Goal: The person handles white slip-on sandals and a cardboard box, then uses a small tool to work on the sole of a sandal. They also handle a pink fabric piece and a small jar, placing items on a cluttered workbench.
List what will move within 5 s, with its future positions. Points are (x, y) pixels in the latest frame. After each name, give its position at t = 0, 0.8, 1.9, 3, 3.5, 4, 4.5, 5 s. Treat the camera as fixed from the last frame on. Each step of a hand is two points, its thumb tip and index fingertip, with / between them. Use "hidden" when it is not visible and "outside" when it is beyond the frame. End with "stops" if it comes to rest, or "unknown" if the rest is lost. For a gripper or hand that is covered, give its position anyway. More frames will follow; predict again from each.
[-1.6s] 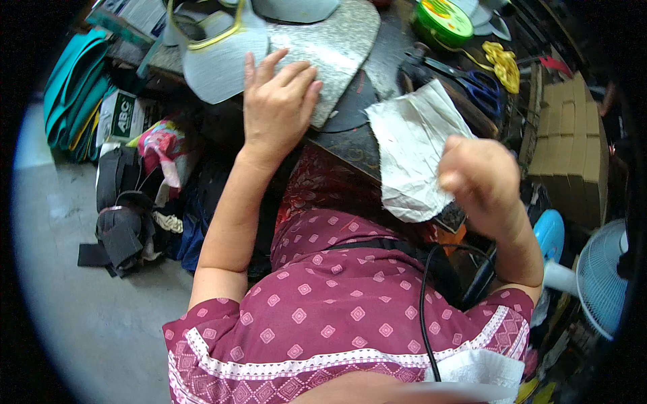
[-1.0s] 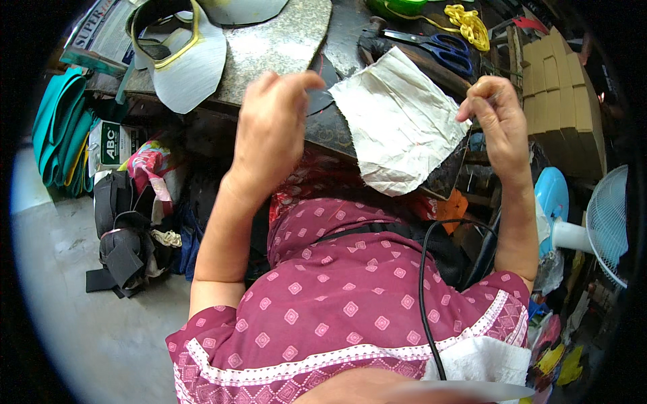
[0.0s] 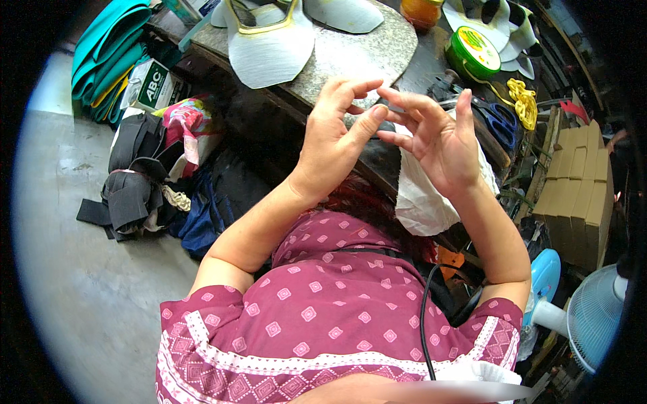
left hand: (385, 112)/(382, 85) (326, 99)/(289, 65) (219, 135)/(210, 115) (356, 116)/(352, 111) (347, 117)/(347, 115) stops
right hand: (470, 89)/(393, 96) (329, 80)/(306, 29) (343, 100)/(331, 37) (480, 182)/(481, 120) (507, 188)/(508, 117) (488, 194)/(490, 122) (493, 195)/(496, 122) (494, 194)/(497, 121)

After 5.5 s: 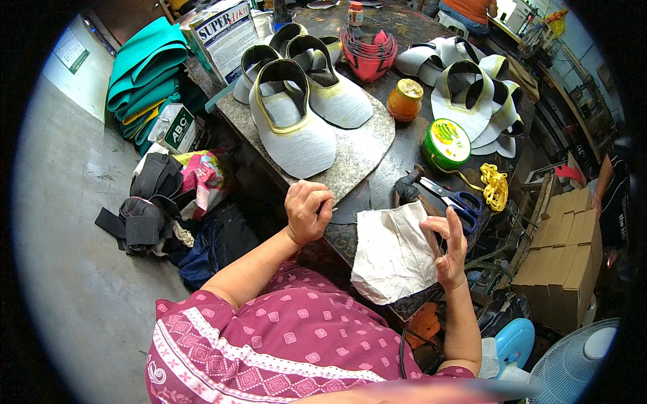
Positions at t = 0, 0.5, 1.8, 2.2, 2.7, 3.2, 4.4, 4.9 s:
white crumpled cloth: (394, 252) (394, 252) (385, 200) (389, 181) (389, 182) (397, 185) (410, 184) (400, 189)
left hand: (329, 198)/(329, 197) (331, 199)/(330, 197) (373, 140)/(369, 139) (378, 120)/(371, 120) (375, 124)/(371, 123) (373, 141)/(373, 128) (382, 151)/(390, 137) (386, 157)/(398, 144)
right hand: (440, 263)/(448, 206) (438, 261)/(447, 205) (428, 179)/(443, 146) (445, 157)/(463, 130) (481, 159)/(490, 146) (453, 175)/(474, 151) (528, 126)/(504, 110) (354, 65)/(356, 19)

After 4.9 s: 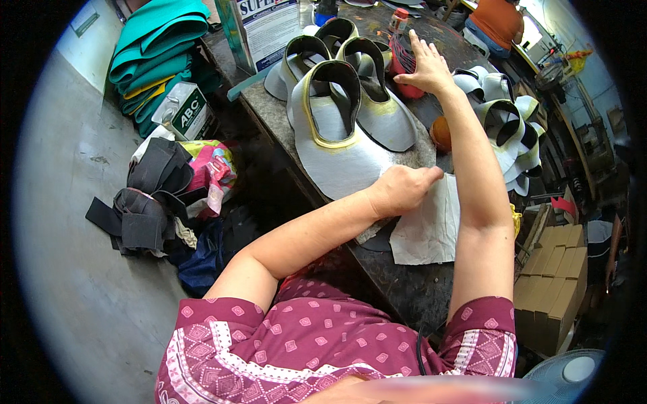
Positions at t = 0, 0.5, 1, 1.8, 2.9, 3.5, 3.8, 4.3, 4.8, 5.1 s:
white crumpled cloth: (433, 220) (437, 221) (441, 221) (438, 215) (451, 216) stops
stack of red shoe uppers with black trim: (405, 67) (415, 81) (421, 97) (430, 134) stops
left hand: (424, 186)/(439, 175) (425, 189)/(440, 178) (435, 194)/(440, 177) (427, 169)/(433, 157) (444, 261)/(448, 227) (440, 210)/(438, 237) (447, 238)/(435, 235) (439, 228)/(440, 225) (443, 242)/(428, 233) (425, 218)/(418, 227)
right hand: (397, 78)/(409, 30) (428, 95)/(421, 47) (440, 123)/(456, 69) (485, 172)/(483, 171) (482, 251)/(441, 204) (474, 276)/(433, 207) (449, 276)/(431, 211) (451, 281)/(431, 210) (436, 294)/(430, 220) (472, 275)/(425, 212)

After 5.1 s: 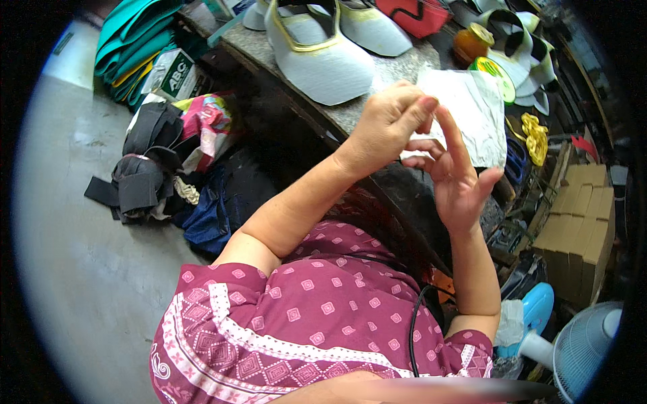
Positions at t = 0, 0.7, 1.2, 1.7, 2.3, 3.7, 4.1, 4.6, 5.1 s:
left hand: (434, 105)/(429, 123) (440, 97)/(442, 121) (440, 116)/(437, 111) (426, 91)/(425, 98) (429, 109)/(430, 107) (428, 127)/(434, 113) (421, 113)/(418, 103) (422, 116)/(421, 109) (432, 134)/(430, 128)
right hand: (507, 173)/(436, 108) (516, 162)/(441, 101) (512, 157)/(428, 107) (512, 148)/(427, 105) (509, 151)/(430, 105) (460, 178)/(422, 121) (467, 182)/(425, 121) (464, 176)/(430, 125) (459, 177)/(432, 133)

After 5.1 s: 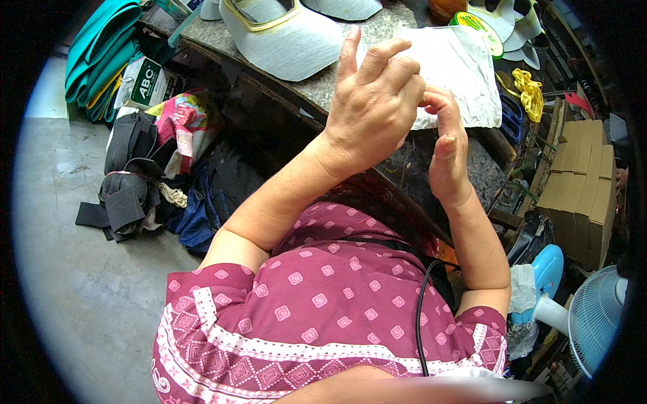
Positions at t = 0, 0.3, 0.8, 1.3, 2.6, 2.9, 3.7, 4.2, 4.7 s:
left hand: (416, 96)/(413, 90) (424, 95)/(421, 79) (418, 118)/(428, 114) (418, 115)/(420, 96) (421, 125)/(423, 48) (429, 123)/(398, 12) (393, 91)/outside (412, 123)/(361, 14) (399, 111)/(369, 25)
right hand: (452, 140)/(415, 95) (456, 121)/(421, 88) (432, 121)/(440, 58) (418, 113)/(441, 61) (398, 135)/(399, 128) (440, 105)/(432, 100) (418, 110)/(413, 104) (426, 113)/(417, 110) (415, 113)/(411, 106)

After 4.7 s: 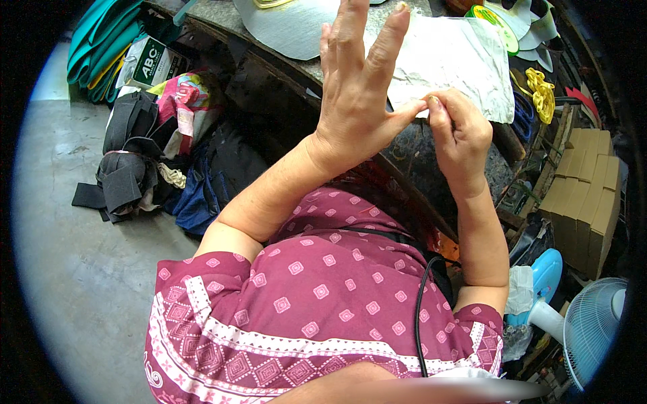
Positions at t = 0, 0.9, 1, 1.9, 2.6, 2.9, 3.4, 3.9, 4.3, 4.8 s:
left hand: (414, 94)/(391, 0) (421, 97)/(423, 94) (412, 83)/(414, 78) (411, 99)/(413, 105) (397, 146)/(397, 139) (396, 127)/(385, 121) (405, 117)/(400, 101) (387, 131)/(379, 113) (378, 139)/(373, 121) (382, 143)/(374, 128)
right hand: (430, 98)/(426, 90) (432, 100)/(458, 47) (433, 98)/(459, 48) (477, 144)/(424, 61) (444, 200)/(415, 93) (471, 160)/(448, 75) (479, 139)/(436, 83) (456, 145)/(413, 98) (418, 144)/(381, 109) (418, 153)/(387, 114)

